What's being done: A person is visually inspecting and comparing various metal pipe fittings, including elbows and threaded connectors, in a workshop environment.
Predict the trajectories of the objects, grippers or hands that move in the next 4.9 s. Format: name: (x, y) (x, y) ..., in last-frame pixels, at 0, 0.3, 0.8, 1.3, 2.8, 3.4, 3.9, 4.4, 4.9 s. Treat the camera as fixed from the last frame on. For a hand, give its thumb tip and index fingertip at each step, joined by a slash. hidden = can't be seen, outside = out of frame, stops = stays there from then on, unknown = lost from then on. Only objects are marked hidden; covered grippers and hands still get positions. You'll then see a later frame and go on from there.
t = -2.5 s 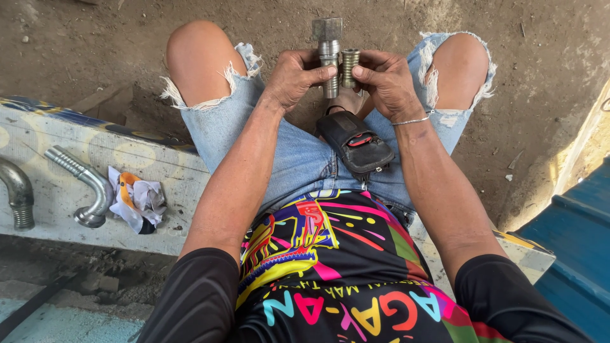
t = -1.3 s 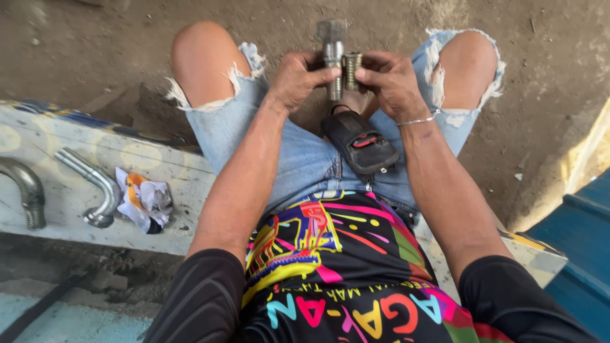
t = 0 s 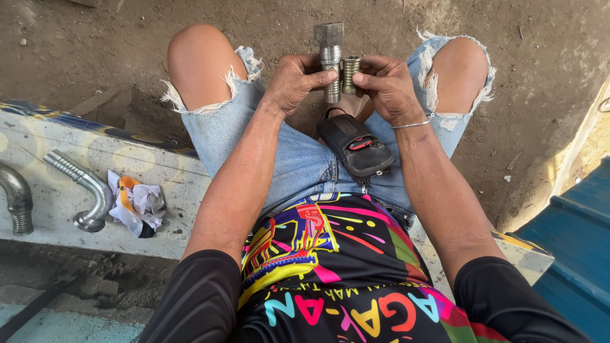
straight silver hose fitting with hex nut: (331, 58) (330, 59) (332, 59) (331, 59) (347, 68) (346, 65) (326, 55) (333, 59) (333, 59)
short brass-colored ribbed fitting: (351, 75) (351, 76) (351, 76) (350, 75) (372, 79) (378, 79) (357, 76) stops
left hand: (336, 75)/(339, 64) (337, 76)/(339, 65) (337, 76)/(341, 64) (338, 76)/(341, 62) (354, 87)/(357, 77) (342, 82)/(355, 74) (339, 71)/(327, 55) (343, 75)/(332, 60) (344, 72)/(336, 57)
right hand: (353, 77)/(353, 63) (354, 77)/(355, 64) (354, 77)/(354, 63) (353, 76)/(354, 63) (348, 67)/(352, 65) (361, 60)/(369, 69) (346, 80)/(352, 58) (344, 81)/(352, 48) (347, 76)/(354, 53)

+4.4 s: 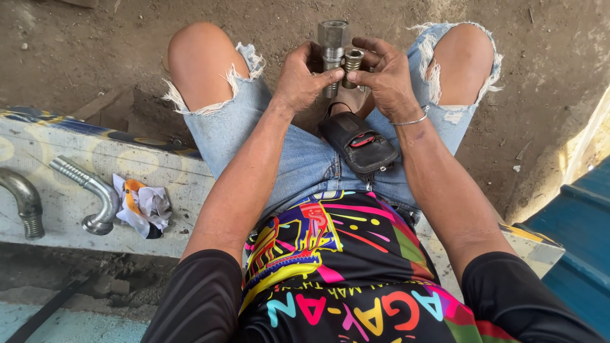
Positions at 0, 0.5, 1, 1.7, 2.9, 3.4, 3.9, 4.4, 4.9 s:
left hand: (343, 72)/(331, 56) (344, 69)/(336, 53) (342, 70)/(344, 58) stops
right hand: (344, 78)/(352, 43) (347, 73)/(355, 48) (355, 64)/(361, 47) (353, 68)/(360, 49) stops

